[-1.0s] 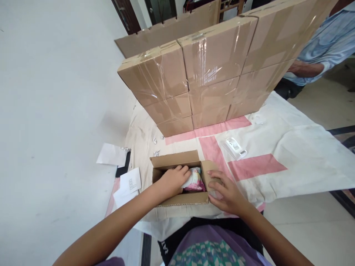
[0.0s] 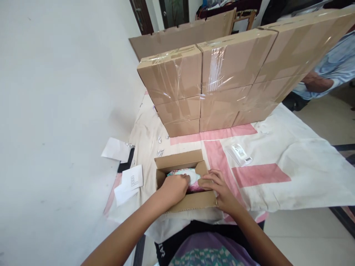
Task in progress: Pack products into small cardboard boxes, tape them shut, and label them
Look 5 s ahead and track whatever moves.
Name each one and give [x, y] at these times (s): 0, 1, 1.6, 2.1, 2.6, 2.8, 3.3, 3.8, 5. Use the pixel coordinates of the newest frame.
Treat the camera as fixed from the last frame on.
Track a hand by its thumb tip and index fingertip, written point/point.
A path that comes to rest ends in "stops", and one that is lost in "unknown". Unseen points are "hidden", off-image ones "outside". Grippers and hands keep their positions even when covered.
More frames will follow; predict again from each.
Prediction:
small oblong cardboard box with taped flaps: [185, 183] [183, 179] [183, 175] [185, 175] [187, 173] [185, 174] [187, 168] [182, 168] [182, 168]
pink and white soft packet: [185, 179] hidden hidden hidden hidden hidden hidden hidden [183, 169]
left hand: [186, 184]/[190, 183] [159, 182]/[163, 175] [164, 173]/[166, 168] [171, 172]/[169, 164] [172, 170]/[169, 160] [172, 172]/[169, 164] [176, 164]/[172, 155] [253, 179]/[247, 155] [249, 172]/[239, 150]
right hand: [209, 194]/[201, 190] [204, 179]/[205, 166] [205, 173]/[200, 167] [207, 177]/[203, 166] [222, 177]/[219, 166] [254, 160]/[250, 157] [253, 149]/[245, 158] [244, 154]/[248, 161] [249, 167]/[258, 178]

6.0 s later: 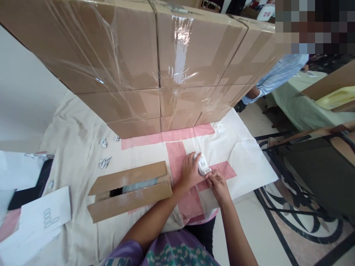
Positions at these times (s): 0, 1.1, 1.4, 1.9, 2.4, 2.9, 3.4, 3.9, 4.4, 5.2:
small oblong cardboard box with taped flaps: [130, 191] [130, 191] [130, 191] [130, 191] [130, 191] [130, 191] [130, 188] [134, 186] [136, 185] [142, 185]
strip of clear tape: hidden [167, 232] [153, 227] [136, 214] [126, 232] [112, 240] [107, 207] [114, 200] [118, 197] [120, 201]
left hand: [208, 173]/[201, 153] [169, 228]/[171, 211] [151, 225]/[156, 215] [120, 226]/[125, 225] [122, 236]/[129, 233] [85, 249]/[84, 249] [95, 212]/[83, 190] [103, 197]/[98, 173] [109, 196]/[109, 172] [63, 223]/[41, 216]
right hand: [209, 173]/[213, 180] [173, 247]/[177, 231] [163, 240]/[154, 233] [159, 220]/[153, 215] [141, 237]/[125, 230] [152, 223]/[141, 224] [133, 200]/[127, 182] [133, 201]/[128, 184] [135, 200]/[129, 184] outside

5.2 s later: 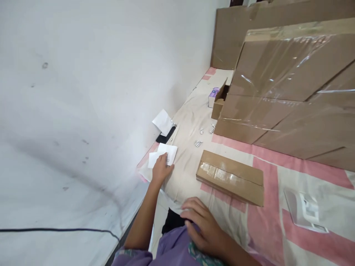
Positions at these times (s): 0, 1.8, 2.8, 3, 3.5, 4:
white printed label sheet: [167, 154] [183, 175] [165, 155] [164, 171] [167, 171] [168, 173]
small white label sticker: hidden hidden [144, 181] [154, 185] [173, 202] [198, 224]
left hand: [172, 163]/[167, 153] [175, 181]/[177, 175] [150, 177]/[149, 177] [157, 181]/[157, 181] [180, 195]/[178, 182] [197, 222]/[196, 204]

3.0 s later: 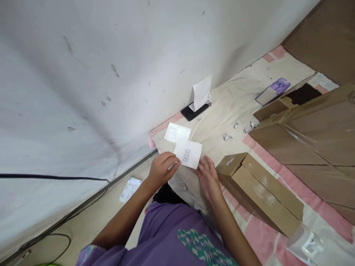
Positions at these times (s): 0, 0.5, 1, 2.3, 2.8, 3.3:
small oblong cardboard box with taped flaps: [261, 194] [261, 194] [261, 194] [261, 194] [261, 194] [255, 188]
white printed label sheet: [188, 154] [193, 155] [193, 158] hidden [209, 137] [222, 155]
small white label sticker: [174, 164] [191, 191] [212, 222] [250, 232] [250, 231] [273, 237]
left hand: [178, 162]/[179, 161] [201, 188]/[200, 172] [211, 220]/[213, 202] unknown
right hand: [200, 164]/[204, 155] [207, 191]/[200, 186] [218, 223]/[214, 229] [253, 228]/[250, 237] [253, 229]/[248, 235] [271, 238]/[268, 237]

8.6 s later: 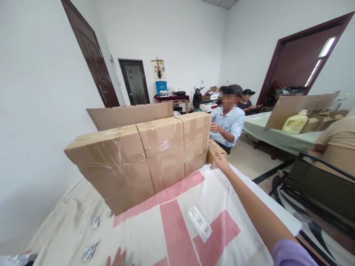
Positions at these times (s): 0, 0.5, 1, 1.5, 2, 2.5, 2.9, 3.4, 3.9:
purple tissue pack: hidden [101, 170] [101, 170] [101, 170] [97, 170] [88, 174] stops
open cardboard box with notched flaps: hidden hidden [109, 173] [105, 166] [110, 163] [103, 162] [103, 163] [103, 163] [104, 160]

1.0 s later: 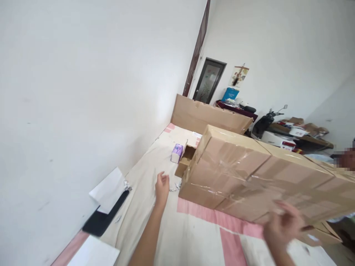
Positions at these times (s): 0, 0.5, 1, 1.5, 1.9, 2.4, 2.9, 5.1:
purple tissue pack: [177, 153] [177, 153] [172, 148] [167, 148] [166, 148] [166, 148] [168, 148] hidden
open cardboard box with notched flaps: [187, 160] [184, 152] [186, 151] [183, 147] [182, 147] [182, 147] [184, 146] outside
left hand: [168, 172]/[166, 168] [173, 158]/[167, 152] [173, 155]/[167, 148] [166, 150]/[162, 150] [154, 150]/[158, 149] [147, 148]/[151, 144] [164, 149]/[165, 147] unknown
right hand: [257, 207]/[271, 196] [177, 153]/[188, 147] [178, 152]/[180, 147] [176, 151]/[177, 146] [165, 159]/[162, 156] [167, 160]/[165, 159] [175, 152]/[174, 154] outside

